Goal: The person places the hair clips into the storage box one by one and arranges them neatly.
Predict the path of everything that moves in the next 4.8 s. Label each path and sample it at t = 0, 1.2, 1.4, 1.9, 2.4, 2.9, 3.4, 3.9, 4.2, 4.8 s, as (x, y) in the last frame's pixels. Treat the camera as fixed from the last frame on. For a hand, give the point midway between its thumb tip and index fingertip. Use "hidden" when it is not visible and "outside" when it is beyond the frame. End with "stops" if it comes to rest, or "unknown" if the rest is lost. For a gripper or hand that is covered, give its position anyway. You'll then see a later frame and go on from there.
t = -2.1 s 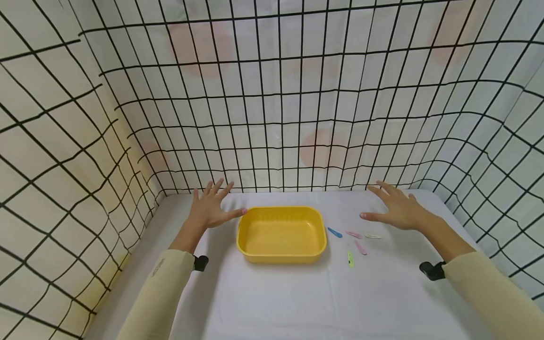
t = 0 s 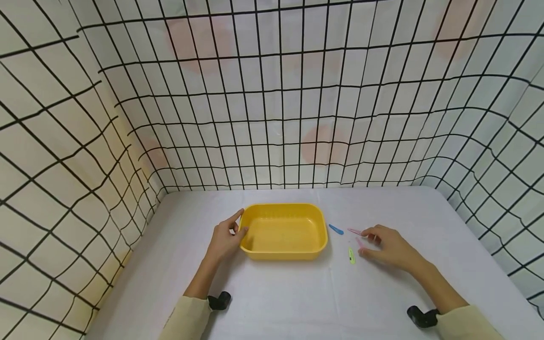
pink hair clip: (360, 245) (362, 242) (361, 242) (357, 236) (343, 224) (329, 218) (306, 217) (292, 219) (281, 221) (271, 227)
right hand: (362, 244) (365, 245) (365, 244) (362, 236) (347, 227) (332, 220) (310, 221) (295, 220) (284, 223) (274, 229)

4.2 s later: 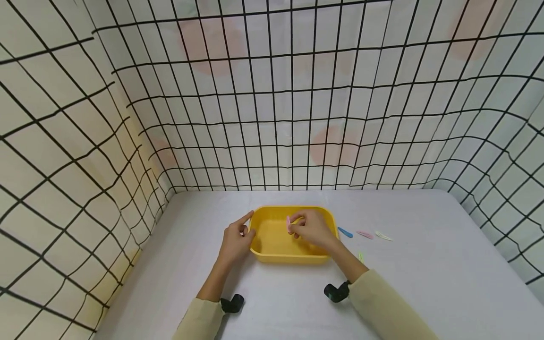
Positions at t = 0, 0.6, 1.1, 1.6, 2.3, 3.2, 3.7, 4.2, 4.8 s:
pink hair clip: (289, 223) (279, 228) (268, 233) (264, 239) hidden (263, 239) stops
right hand: (293, 224) (282, 231) (271, 236) (268, 238) (267, 237) (289, 227) (305, 220) (332, 221) (356, 233)

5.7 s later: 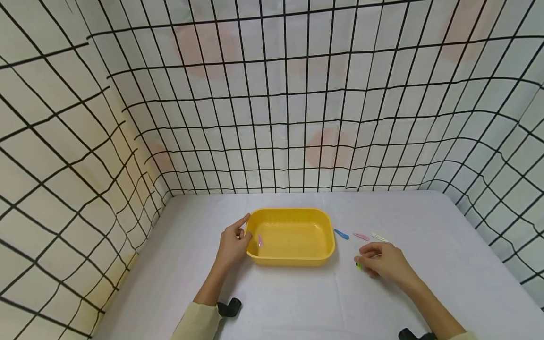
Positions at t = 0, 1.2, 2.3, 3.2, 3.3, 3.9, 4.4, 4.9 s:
green hair clip: (358, 262) (358, 259) (349, 242) (326, 227) (321, 226) (298, 226) (288, 226) (280, 227)
right hand: (360, 255) (361, 261) (352, 241) (332, 226) (327, 226) (304, 226) (294, 226) (285, 228)

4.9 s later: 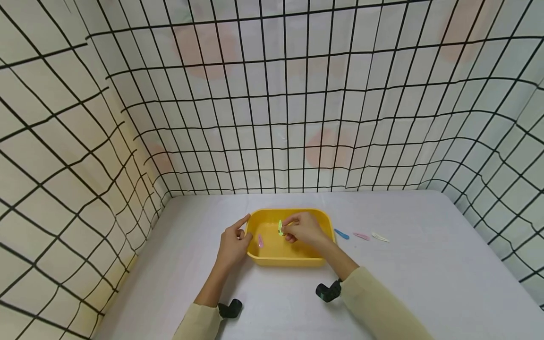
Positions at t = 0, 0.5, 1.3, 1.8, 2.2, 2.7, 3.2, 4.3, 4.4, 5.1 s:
green hair clip: (280, 228) (278, 231) (271, 240) stops
right hand: (286, 228) (283, 231) (276, 239) (276, 240) (277, 238) (288, 235) (318, 226) (377, 225) (380, 227) (383, 233)

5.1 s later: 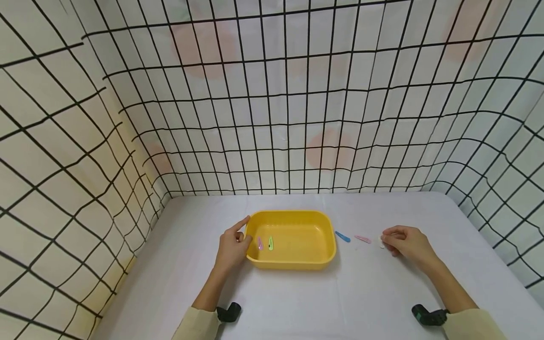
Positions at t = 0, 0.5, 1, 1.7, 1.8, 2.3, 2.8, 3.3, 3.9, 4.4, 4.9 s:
white hair clip: (382, 242) (380, 240) (381, 240) (384, 238) (384, 237) (380, 237) (370, 230) (352, 226) (328, 223) (309, 225) (293, 229)
right hand: (385, 236) (382, 242) (383, 242) (387, 239) (387, 239) (384, 235) (374, 228) (356, 224) (333, 222) (313, 225) (298, 229)

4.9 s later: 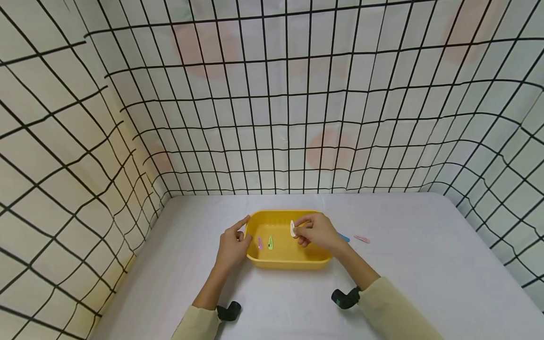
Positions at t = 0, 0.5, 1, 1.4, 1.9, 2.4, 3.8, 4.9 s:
white hair clip: (292, 229) (282, 234) (279, 240) stops
right hand: (297, 229) (287, 233) (283, 239) (283, 241) (283, 242) (283, 242) (316, 225) (362, 224)

